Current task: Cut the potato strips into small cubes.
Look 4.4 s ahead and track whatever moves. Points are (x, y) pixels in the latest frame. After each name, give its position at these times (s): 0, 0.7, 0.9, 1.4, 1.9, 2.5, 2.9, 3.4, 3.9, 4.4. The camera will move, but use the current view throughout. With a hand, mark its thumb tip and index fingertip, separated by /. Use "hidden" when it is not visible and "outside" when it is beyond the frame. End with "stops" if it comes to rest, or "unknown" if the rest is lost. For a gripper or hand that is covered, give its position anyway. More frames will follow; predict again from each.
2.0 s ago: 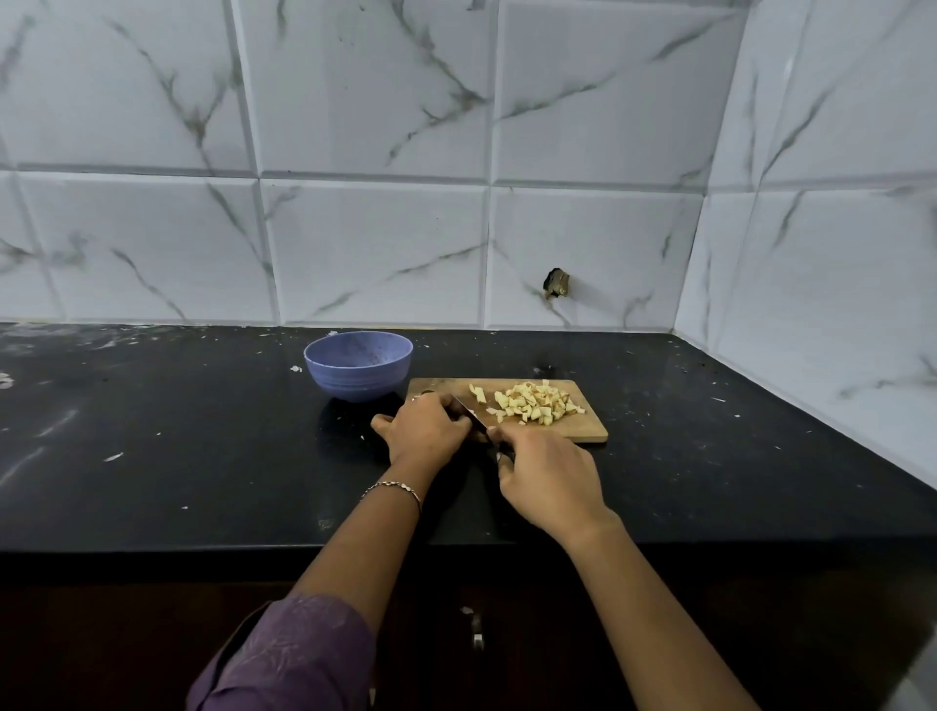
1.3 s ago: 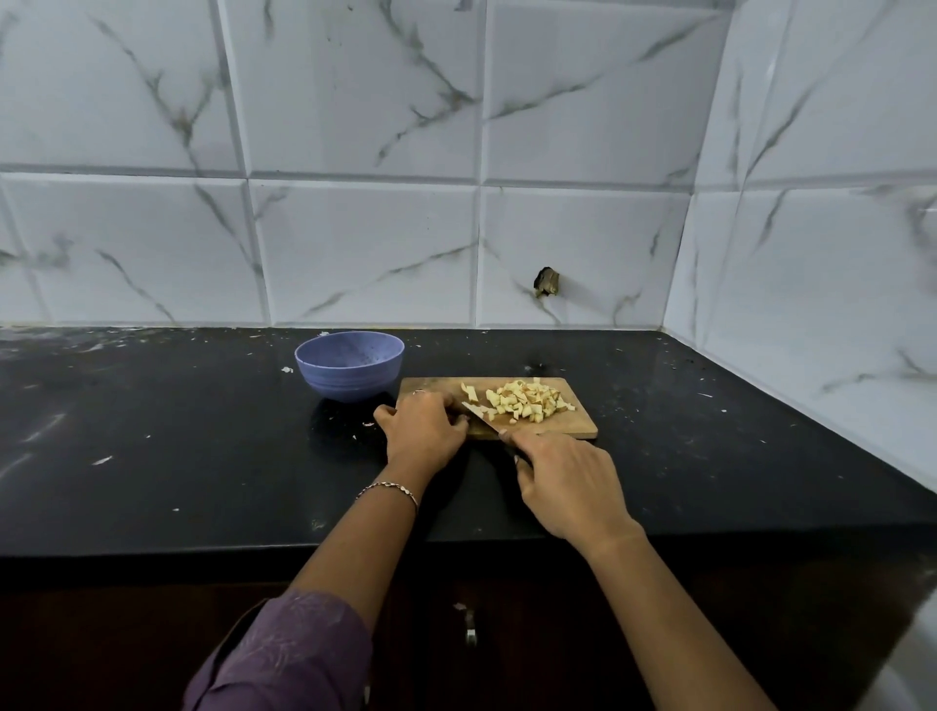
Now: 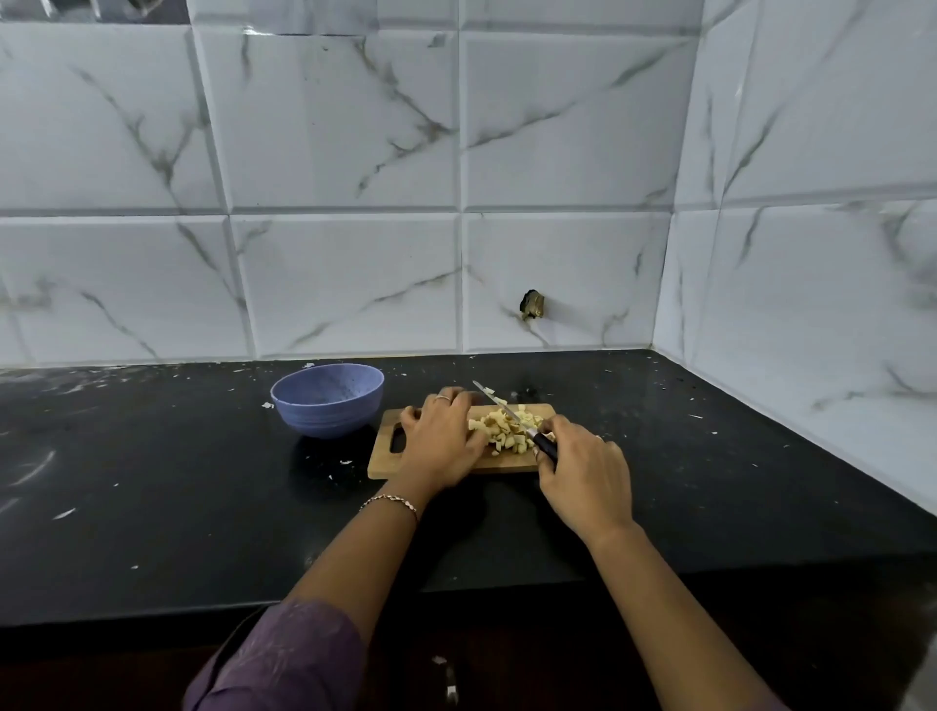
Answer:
black-handled kitchen knife: (521, 424) (522, 430) (522, 431) (523, 436) (523, 435) (525, 438) (523, 421) (516, 428) (511, 429) (485, 454)
left hand: (479, 425)/(478, 393) (471, 404)/(495, 378) (467, 413)/(497, 402) (472, 419)/(491, 377) (487, 419)/(524, 421) (475, 427)/(500, 392) (436, 414)/(431, 404) (441, 423)/(452, 409) (424, 418)/(438, 412) (441, 445)/(434, 443)
right hand: (536, 444)/(543, 426) (535, 449)/(539, 430) (534, 449)/(538, 430) (535, 451)/(538, 433) (535, 453)/(538, 436) (534, 453)/(539, 439) (537, 436)/(541, 431) (531, 438)/(536, 438) (528, 439)/(534, 441) (505, 467)/(494, 436)

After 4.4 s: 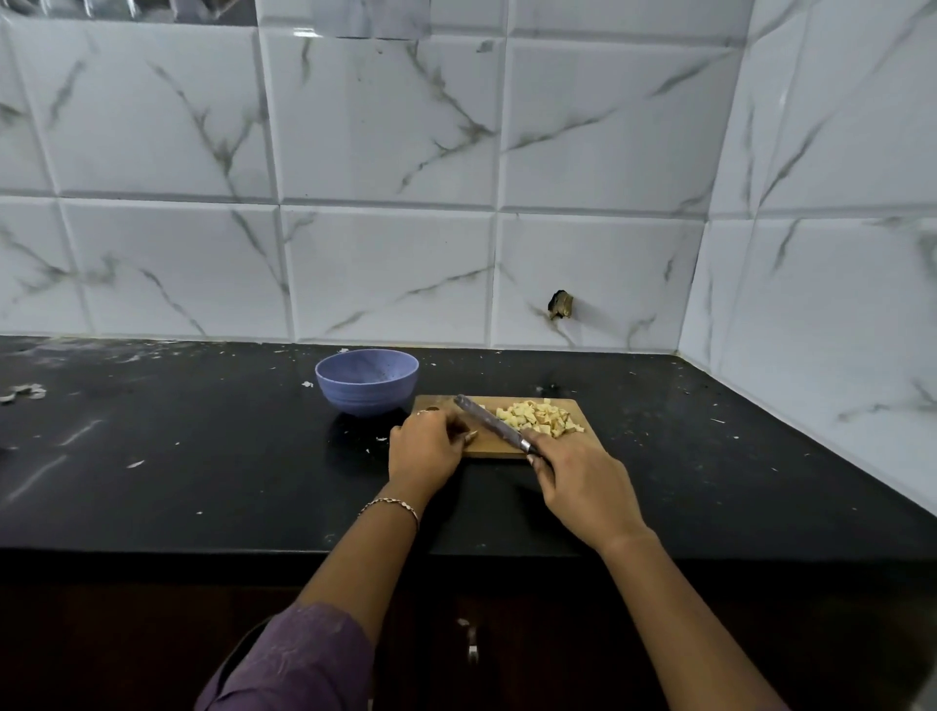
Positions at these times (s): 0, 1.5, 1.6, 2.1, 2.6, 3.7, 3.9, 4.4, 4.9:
black-handled kitchen knife: (514, 438) (504, 446) (506, 444) (509, 446) (505, 448) (516, 447) (529, 439) (545, 418) (547, 423)
left hand: (471, 429)/(464, 427) (474, 431)/(468, 429) (475, 431)/(470, 430) (476, 430)/(472, 429) (475, 428)/(471, 427) (481, 427)/(479, 424) (495, 426)/(487, 425) (486, 416)/(491, 406) (447, 418)/(460, 396)
right hand: (532, 451)/(522, 422) (523, 459)/(509, 434) (527, 458)/(513, 433) (527, 456)/(516, 432) (525, 462)/(511, 441) (531, 456)/(525, 440) (540, 449)/(537, 434) (562, 433)/(563, 418) (563, 437)/(561, 426)

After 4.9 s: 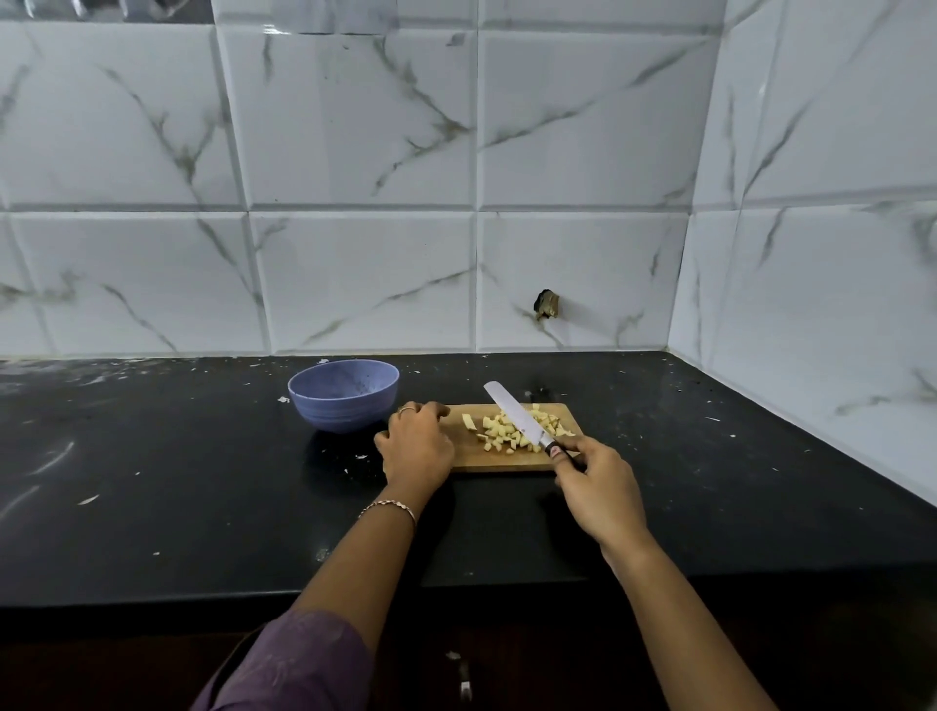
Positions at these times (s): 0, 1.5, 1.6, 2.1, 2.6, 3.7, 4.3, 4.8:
black-handled kitchen knife: (536, 432) (537, 428) (535, 430) (561, 454) (553, 453) (536, 435) (534, 425) (564, 407)
pale potato strip: (468, 422) (462, 454) (461, 454) (457, 456) (464, 458) (469, 457) (469, 455) (479, 450)
left hand: (431, 430)/(444, 406) (453, 449)/(462, 445) (445, 452)/(459, 448) (434, 454)/(454, 443) (435, 452)/(459, 445) (444, 450)/(460, 446) (445, 447)/(462, 446) (460, 441)/(467, 434)
right hand: (554, 447)/(551, 434) (563, 447)/(560, 431) (567, 448)/(562, 428) (599, 461)/(578, 437) (591, 453)/(568, 433) (570, 433)/(550, 419) (567, 431)/(555, 403) (584, 424)/(588, 408)

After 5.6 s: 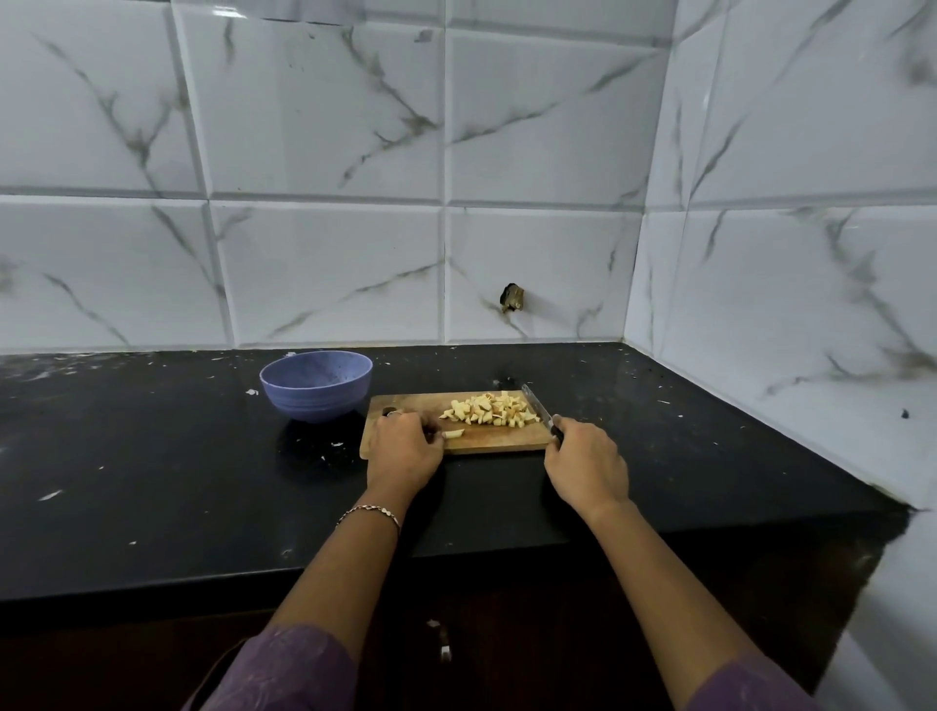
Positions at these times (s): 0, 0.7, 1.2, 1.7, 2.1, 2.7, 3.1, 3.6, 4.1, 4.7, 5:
black-handled kitchen knife: (546, 418) (521, 412) (515, 397) (507, 393) (509, 389) (518, 400) (517, 400) (519, 393) (512, 399) (521, 389) (511, 404)
left hand: (437, 425)/(436, 421) (440, 429)/(440, 423) (440, 429)/(439, 421) (447, 428)/(440, 408) (459, 389)/(463, 352) (478, 380)/(492, 364) (478, 382)/(488, 374) (449, 382)/(472, 351) (451, 399)/(455, 384) (468, 402)/(476, 368) (420, 406)/(431, 392)
right hand: (558, 433)/(555, 413) (532, 424)/(526, 404) (542, 415)/(528, 381) (553, 428)/(525, 382) (555, 427)/(532, 384) (548, 421)/(531, 384) (546, 424)/(528, 386) (550, 416)/(533, 381) (548, 420)/(532, 386) (546, 407)/(542, 376) (540, 416)/(529, 392)

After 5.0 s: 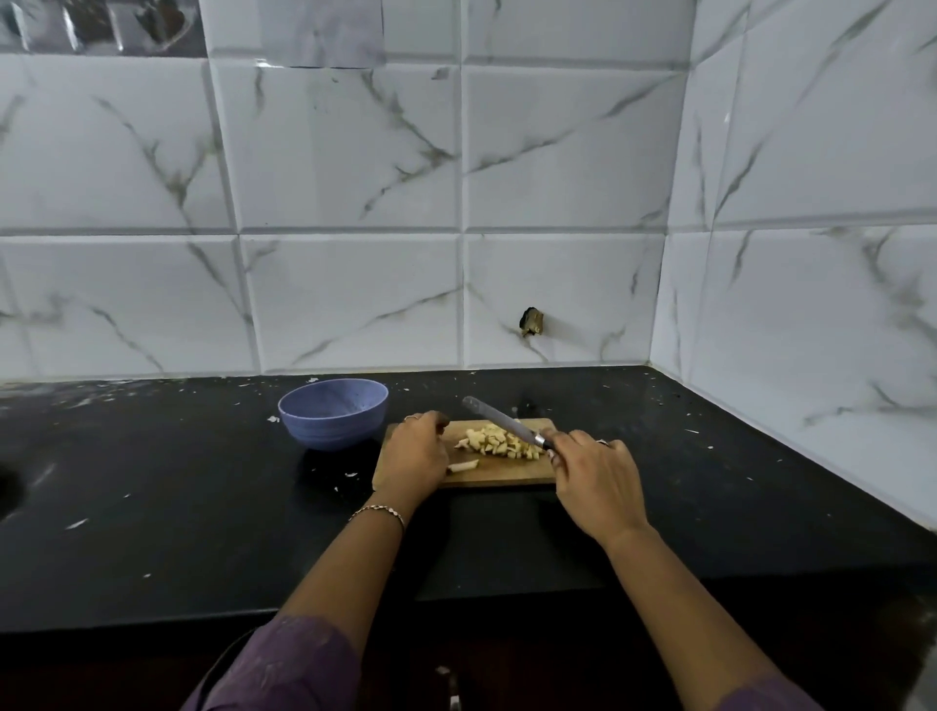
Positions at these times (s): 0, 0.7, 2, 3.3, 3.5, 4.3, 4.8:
black-handled kitchen knife: (527, 434) (508, 453) (515, 437) (478, 461) (493, 457) (477, 465) (476, 468)
left hand: (434, 436)/(446, 421) (462, 458)/(456, 454) (454, 451)/(446, 454) stops
right hand: (556, 448)/(545, 421) (537, 457)/(517, 432) (541, 453)/(527, 419) (504, 482)/(485, 447) (516, 477)/(501, 440) (501, 481)/(483, 447) (497, 477)/(481, 445)

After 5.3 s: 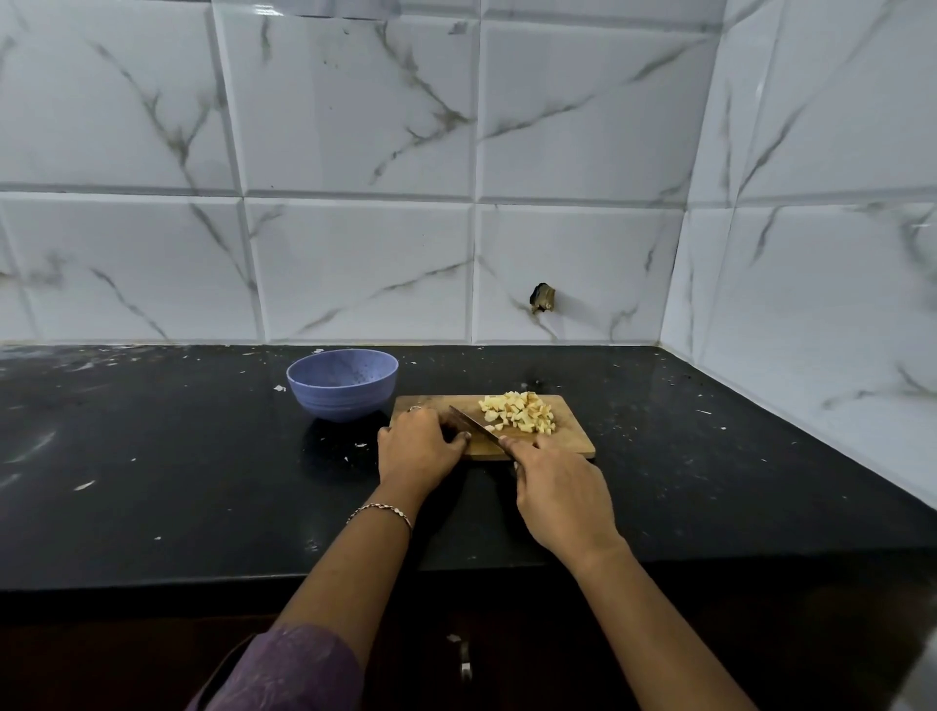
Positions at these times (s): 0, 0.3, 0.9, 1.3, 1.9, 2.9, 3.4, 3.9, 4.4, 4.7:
black-handled kitchen knife: (495, 438) (494, 440) (487, 444) (487, 442) (500, 439) (500, 436) (511, 441) (561, 396) stops
left hand: (464, 427)/(457, 427) (455, 430)/(460, 425) (459, 429)/(457, 426) (459, 429)/(454, 428) (460, 427)/(451, 431) (428, 417)/(439, 399) (439, 425)/(439, 408) (496, 446)/(477, 430) (502, 453)/(482, 432) (502, 453)/(479, 434)
right hand: (518, 456)/(499, 422) (512, 452)/(500, 417) (508, 455)/(492, 424) (507, 457)/(490, 428) (523, 454)/(506, 421) (520, 451)/(519, 443) (528, 455)/(529, 447) (588, 411)/(583, 392) (601, 403)/(584, 392) (596, 405)/(578, 394)

